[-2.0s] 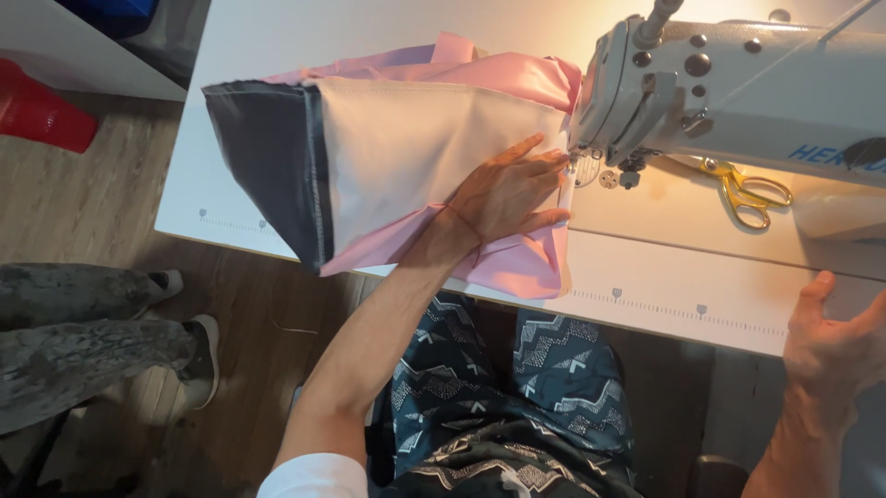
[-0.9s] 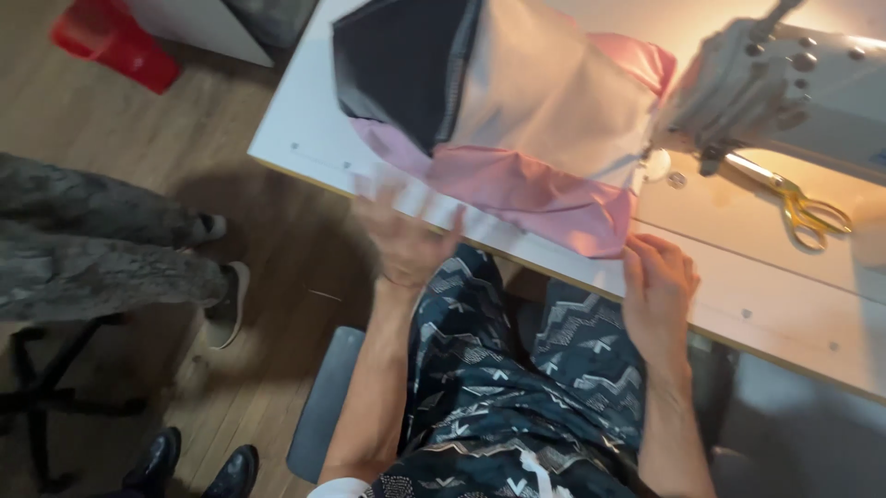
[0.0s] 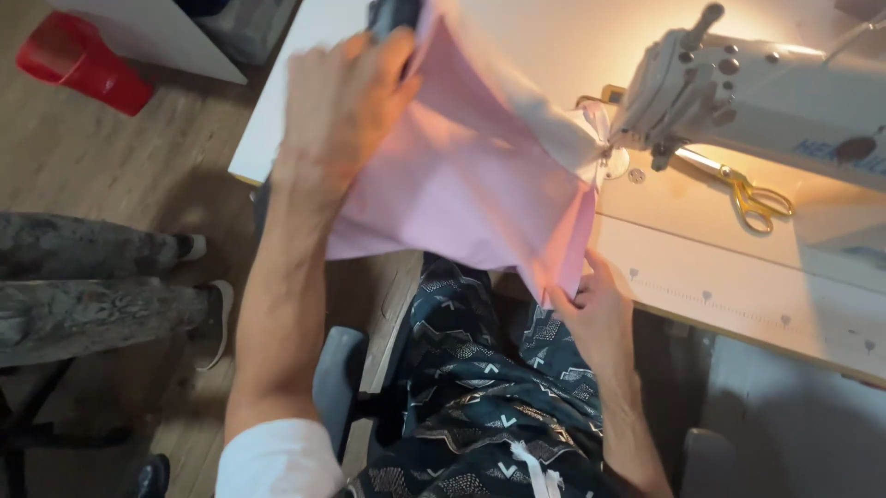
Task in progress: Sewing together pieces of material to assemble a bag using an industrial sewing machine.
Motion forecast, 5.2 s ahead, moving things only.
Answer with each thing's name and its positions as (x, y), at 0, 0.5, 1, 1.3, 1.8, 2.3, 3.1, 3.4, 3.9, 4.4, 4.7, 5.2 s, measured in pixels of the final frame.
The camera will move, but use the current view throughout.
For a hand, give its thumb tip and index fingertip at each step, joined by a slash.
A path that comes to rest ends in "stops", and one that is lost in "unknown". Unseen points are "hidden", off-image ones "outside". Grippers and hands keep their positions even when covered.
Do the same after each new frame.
left hand: (431, 80)/(415, 58) (581, 204)/(588, 193) (574, 210)/(590, 185) (574, 209)/(591, 185) (575, 212)/(591, 187) (575, 214)/(592, 193) (579, 225)/(589, 187) (580, 250)/(592, 178) (576, 245)/(591, 179) (580, 227)/(592, 181) (582, 232)/(594, 180) (584, 229)/(597, 172)
right hand: (559, 286)/(589, 248) (577, 244)/(585, 229) (584, 240)/(597, 210) (586, 230)/(592, 214) (583, 237)/(593, 219) (580, 241)/(592, 221) (574, 258)/(590, 230) (592, 272)/(592, 242) (580, 249)/(599, 219) stops

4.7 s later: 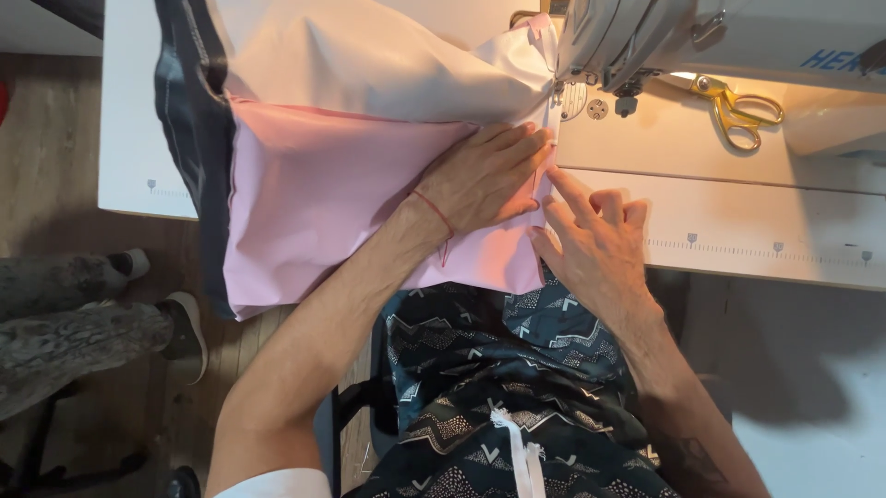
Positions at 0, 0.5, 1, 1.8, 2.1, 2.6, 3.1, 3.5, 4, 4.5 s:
pink, white and black fabric bag: (357, 145) (350, 146) (348, 147) (342, 133) (333, 132) (339, 130) (349, 121) (381, 143) (373, 287) (404, 208)
left hand: (536, 213)/(542, 147) (537, 211)/(545, 139) (536, 210)/(543, 141) (535, 183)/(540, 103) (533, 176)/(537, 94) (530, 166)/(540, 95) (502, 179)/(521, 105) (299, 324)/(174, 221) (203, 348)/outside (338, 427)/(217, 360)
right hand: (536, 235)/(550, 208) (537, 235)/(552, 202) (536, 233)/(551, 202) (534, 207)/(554, 176) (532, 201)/(554, 169) (532, 193)/(555, 162) (561, 196)/(562, 171) (555, 246)/(558, 213) (558, 320)/(542, 293) (577, 259)/(610, 217)

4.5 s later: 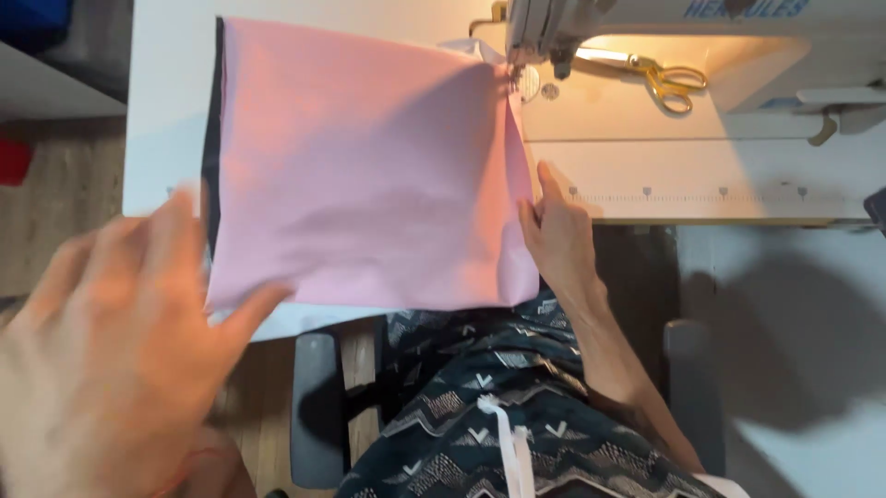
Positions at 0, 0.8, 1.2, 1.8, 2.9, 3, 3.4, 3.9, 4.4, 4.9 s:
pink, white and black fabric bag: (371, 173) (384, 136) (393, 130) (393, 135) (379, 137) (380, 135) (385, 133) (401, 136) (442, 122) (449, 114)
left hand: (292, 278)/(202, 203) (513, 152)/(522, 100) (536, 126)/(537, 85) (537, 131)/(541, 85) (513, 163)/(523, 75) (516, 162)/(525, 75) (521, 163)/(529, 80) (539, 156)/(533, 124) (143, 257)/(218, 232) (138, 215)/(229, 68)
right hand: (519, 210)/(544, 173) (519, 179)/(530, 139) (524, 181)/(537, 150) (546, 144)/(546, 135) (556, 196)/(531, 160) (554, 198)/(529, 162) (554, 209)/(527, 175) (547, 224)/(528, 200) (561, 211)/(556, 204) (544, 212)/(543, 201)

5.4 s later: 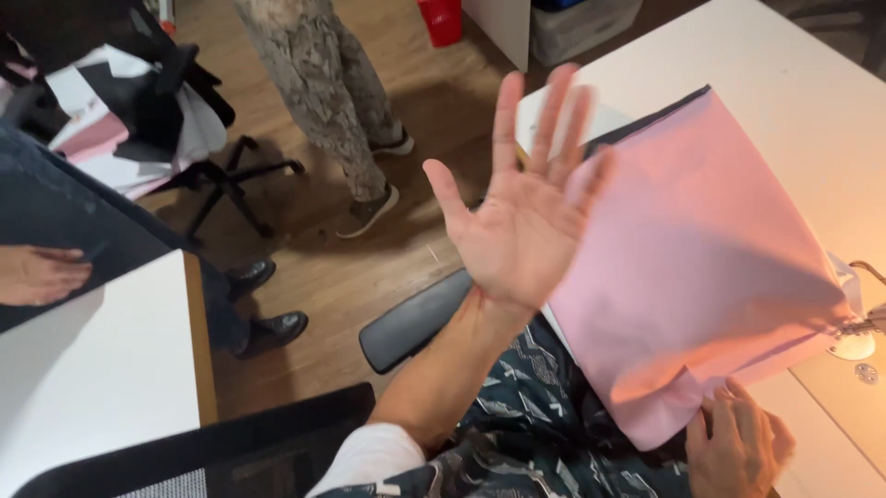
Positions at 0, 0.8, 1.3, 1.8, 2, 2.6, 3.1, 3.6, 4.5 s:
pink, white and black fabric bag: (692, 270) (689, 281) (683, 275) (690, 280) (697, 285) (655, 265) (651, 263) (642, 257) (652, 264)
left hand: (448, 170)/(554, 123) (625, 172)/(718, 147) (778, 407)/(807, 396) (755, 415)/(806, 385) (761, 415)/(807, 389) (741, 406)/(787, 366) (742, 402)/(799, 360) (734, 396)/(793, 352) (753, 397)/(799, 340)
right hand: (701, 410)/(712, 404) (713, 417)/(707, 410) (714, 425)/(718, 421) (706, 423)/(725, 432) (710, 433)/(723, 447) (725, 432)/(699, 432) (707, 422)/(692, 414) (699, 417)/(704, 416) (714, 420)/(745, 409)

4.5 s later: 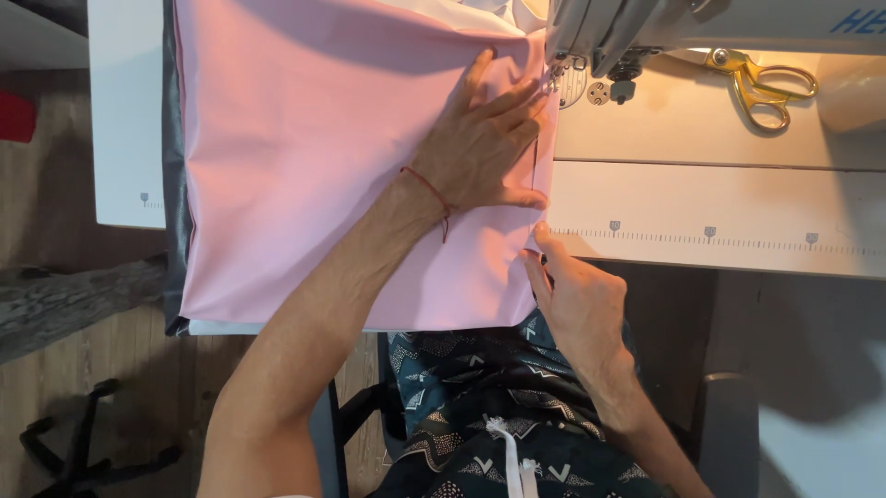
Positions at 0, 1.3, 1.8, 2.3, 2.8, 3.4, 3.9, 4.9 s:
pink, white and black fabric bag: (357, 159) (357, 119) (359, 109) (353, 100) (370, 97) (380, 169) (362, 219) (374, 192)
left hand: (539, 207)/(535, 114) (565, 143)/(574, 47) (562, 118)/(561, 51) (557, 116)/(560, 26) (530, 128)/(517, 37) (227, 274)/(189, 248) (225, 384)/(173, 400) (532, 299)/(525, 250)
right hand: (526, 258)/(540, 225) (546, 204)/(562, 167) (548, 183)/(563, 144) (549, 168)/(567, 125) (568, 212)/(576, 190) (529, 278)/(537, 251) (525, 302)/(541, 273) (557, 297)/(540, 267)

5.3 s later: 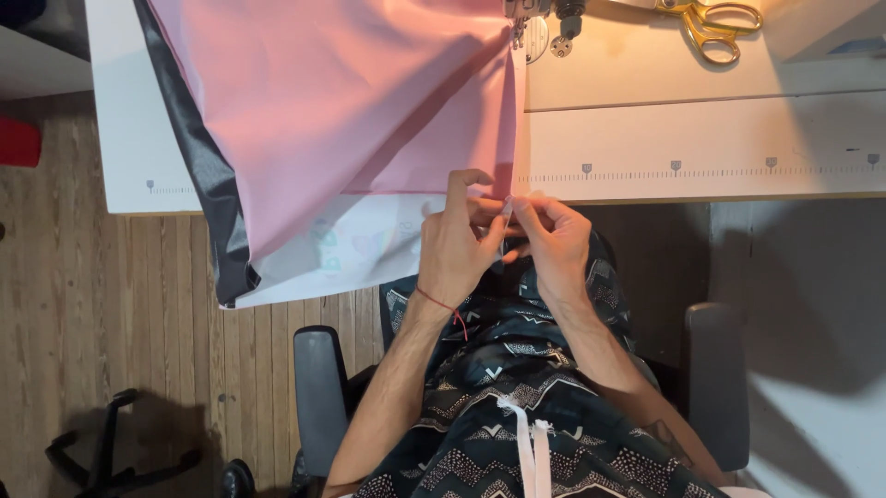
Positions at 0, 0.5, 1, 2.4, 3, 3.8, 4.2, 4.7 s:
pink, white and black fabric bag: (353, 131) (351, 122) (347, 118) (358, 105) (352, 104) (353, 107) (352, 107) (352, 45)
left hand: (508, 211)/(488, 176) (513, 224)/(500, 200) (515, 169)/(525, 114) (528, 144)/(535, 94) (525, 149)/(528, 99) (526, 133)/(509, 103) (529, 126)/(519, 85) (531, 64)/(526, 20)
right hand: (522, 203)/(509, 205) (525, 199)/(510, 205) (524, 192)/(514, 199) (520, 198)/(518, 194) (528, 205)/(516, 191) (531, 214)/(523, 177) (535, 207)/(526, 174) (531, 159)/(525, 113)

